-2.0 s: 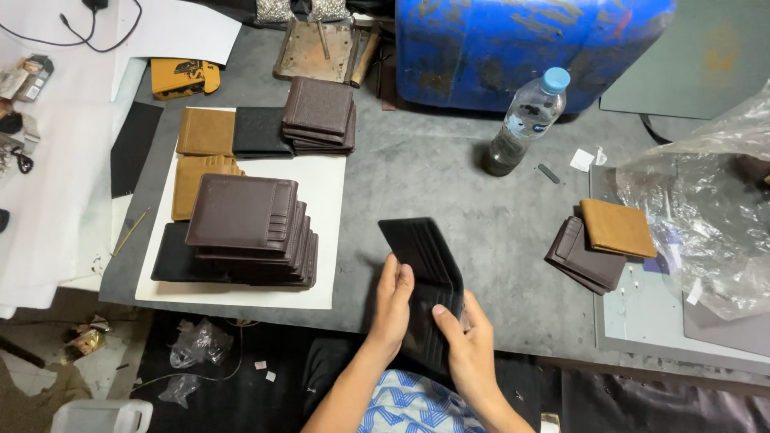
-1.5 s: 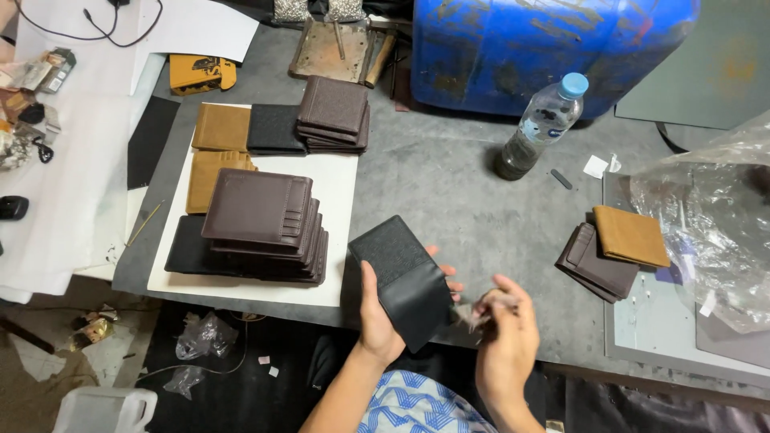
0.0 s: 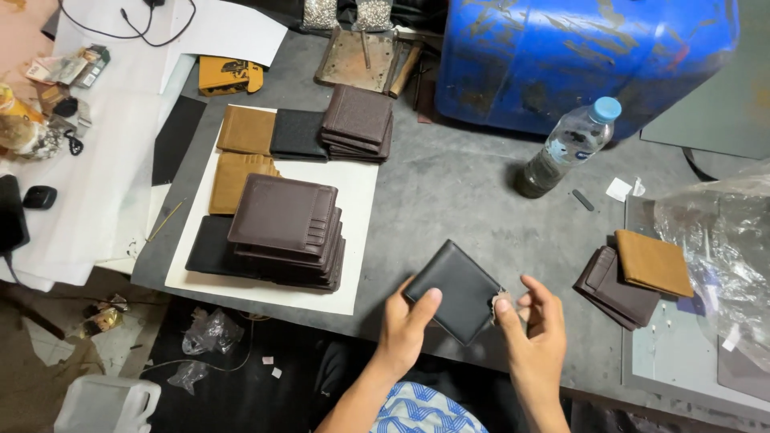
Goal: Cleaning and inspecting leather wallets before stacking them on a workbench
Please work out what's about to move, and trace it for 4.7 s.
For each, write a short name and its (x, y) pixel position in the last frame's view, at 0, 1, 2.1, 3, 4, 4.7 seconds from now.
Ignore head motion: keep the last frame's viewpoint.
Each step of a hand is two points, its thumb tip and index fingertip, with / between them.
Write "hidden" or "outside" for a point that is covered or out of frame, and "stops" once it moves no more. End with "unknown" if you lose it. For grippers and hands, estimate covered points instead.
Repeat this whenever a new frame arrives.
black leather wallet: (455, 291) (430, 275) (281, 102) (311, 129) (305, 126) (305, 126)
small grey-brown cloth: (499, 306) (460, 311) hidden (477, 209) (466, 300) (639, 357)
left hand: (435, 291)/(444, 286) (415, 291)/(412, 264) (261, 102)/(253, 71) (304, 155)/(308, 101) (191, 172)/(228, 170) (550, 302)/(562, 307)
right hand: (503, 304)/(523, 279) (422, 323)/(463, 258) (321, 79)/(327, 10) (484, 186)/(500, 156) (483, 274)/(477, 265) (666, 333)/(654, 319)

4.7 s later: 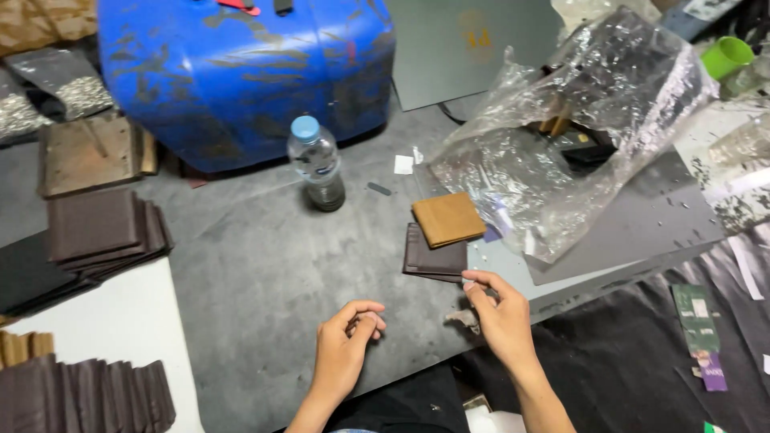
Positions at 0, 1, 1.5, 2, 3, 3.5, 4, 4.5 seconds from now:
small grey-brown cloth: (463, 319) (453, 256) (449, 231) (457, 235) (456, 241) (452, 244) (411, 293) (247, 358)
black leather wallet with card pocket: hidden hidden hidden hidden hidden (588, 161) (449, 251) (329, 310)
pair of black wallets: (586, 147) (586, 147) (586, 147) (586, 147) (509, 189) (515, 190) stops
right hand: (471, 287)/(461, 277) (522, 115)/(611, 101) (529, 132)/(532, 134) (532, 186)/(565, 147) (536, 181)/(534, 169) (601, 185)/(590, 185) (470, 282)/(458, 264) (372, 356)/(363, 345)

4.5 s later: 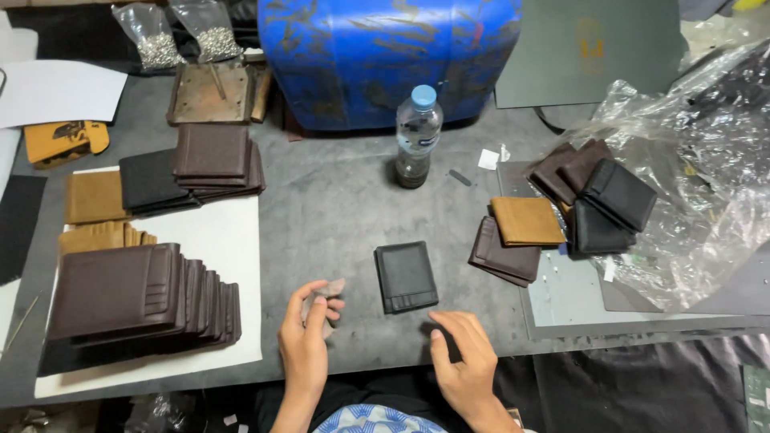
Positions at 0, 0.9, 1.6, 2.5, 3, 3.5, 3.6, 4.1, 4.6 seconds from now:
small grey-brown cloth: (322, 301) hidden (442, 298) (443, 296) (437, 284) (431, 284) (434, 284) (445, 317) (420, 321)
black leather wallet with card pocket: (405, 277) (410, 266) (402, 290) (401, 289) (403, 290) (404, 298) (405, 297) (414, 276) (368, 292)
black card holder insert: (411, 300) (414, 287) (405, 272) (411, 270) (413, 263) (410, 267) (415, 276) (362, 232) (362, 232)
left hand: (321, 298)/(328, 286) (375, 282)/(385, 270) (352, 292)/(341, 262) (387, 266)/(382, 275) (389, 265)/(387, 264) (394, 269)/(393, 268) (406, 283)/(402, 280) (351, 262)/(352, 254) (321, 255)/(381, 246)
right hand: (438, 329)/(431, 318) (446, 296)/(439, 286) (421, 298)/(441, 275) (418, 290)/(421, 284) (416, 276)/(416, 279) (409, 277)/(411, 289) (414, 275)/(417, 290) (434, 276)/(426, 275) (412, 308)/(399, 305)

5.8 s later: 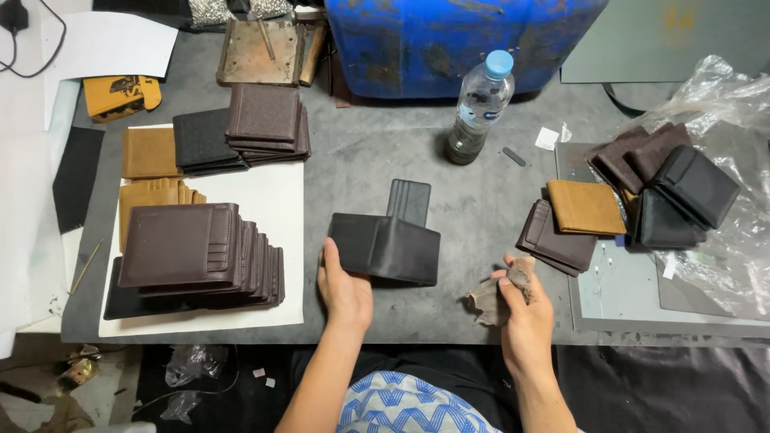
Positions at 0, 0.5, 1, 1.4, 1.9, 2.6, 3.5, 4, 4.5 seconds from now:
small grey-brown cloth: (498, 295) (486, 289) (511, 283) (473, 295) (444, 316) (450, 315) (472, 286) (476, 290) (507, 248)
left hand: (325, 242)/(333, 232) (347, 287)/(317, 245) (342, 291)/(328, 257) (446, 305)/(445, 266) (434, 300)/(436, 310) (450, 319)/(453, 298) (467, 291)/(463, 273) (470, 282)/(467, 271) (453, 181)/(448, 165)
right hand: (504, 278)/(505, 259) (504, 278)/(498, 259) (524, 287)/(524, 271) (493, 296)/(474, 270) (465, 322)/(470, 266) (460, 315)/(453, 298) (480, 286)/(477, 277) (491, 276)/(472, 257) (510, 235)/(512, 224)

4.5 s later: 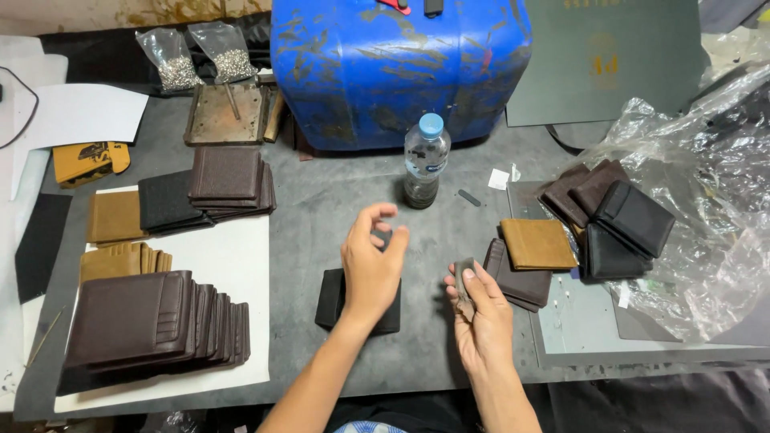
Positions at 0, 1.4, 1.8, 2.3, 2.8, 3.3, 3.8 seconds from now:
small grey-brown cloth: (464, 287) (466, 282) (469, 291) (467, 294) (462, 286) (469, 268) (447, 287)
plastic bottle with blue cap: (425, 162) (399, 225) (413, 222) (418, 222) (407, 213) (414, 185) (401, 158)
left hand: (401, 229)/(397, 214) (394, 251)/(430, 218) (398, 225)/(447, 221) (419, 218)/(451, 224) (404, 208)/(438, 213) (421, 213)/(419, 167) (423, 170)/(396, 133)
right hand: (464, 275)/(468, 263) (475, 267)/(472, 254) (480, 276)/(476, 261) (477, 278)/(474, 262) (469, 276)/(466, 260) (479, 264)/(475, 249) (451, 280)/(451, 263)

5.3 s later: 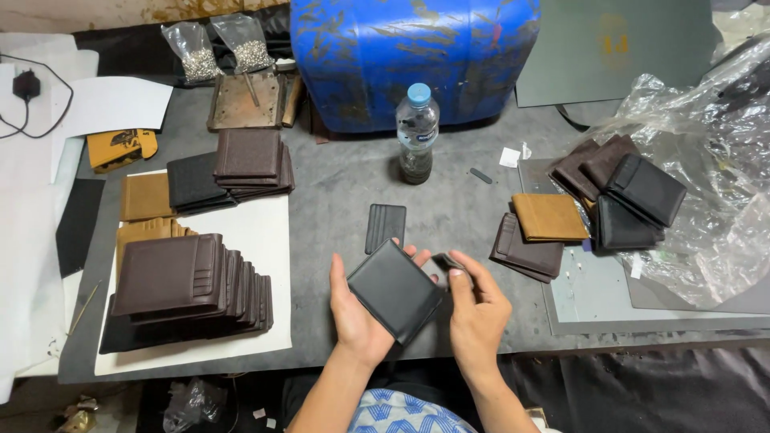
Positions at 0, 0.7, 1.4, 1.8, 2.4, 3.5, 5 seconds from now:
small grey-brown cloth: (445, 263) (383, 314) (401, 285) (396, 283) (396, 262) (379, 256) (379, 311)
black leather wallet with card pocket: (396, 290) (364, 284) (370, 288) (371, 284) (373, 287) (381, 297) (358, 274)
left hand: (335, 253)/(397, 243) (299, 272)/(341, 250) (303, 271)/(349, 243) (312, 263)/(354, 239) (320, 266)/(366, 239) (327, 269)/(395, 238) (285, 255)/(337, 226)
right hand: (458, 272)/(452, 256) (392, 340)/(379, 321) (411, 302)/(401, 285) (412, 302)/(393, 285) (407, 276)/(397, 259) (390, 273)/(370, 261) (388, 333)/(378, 313)

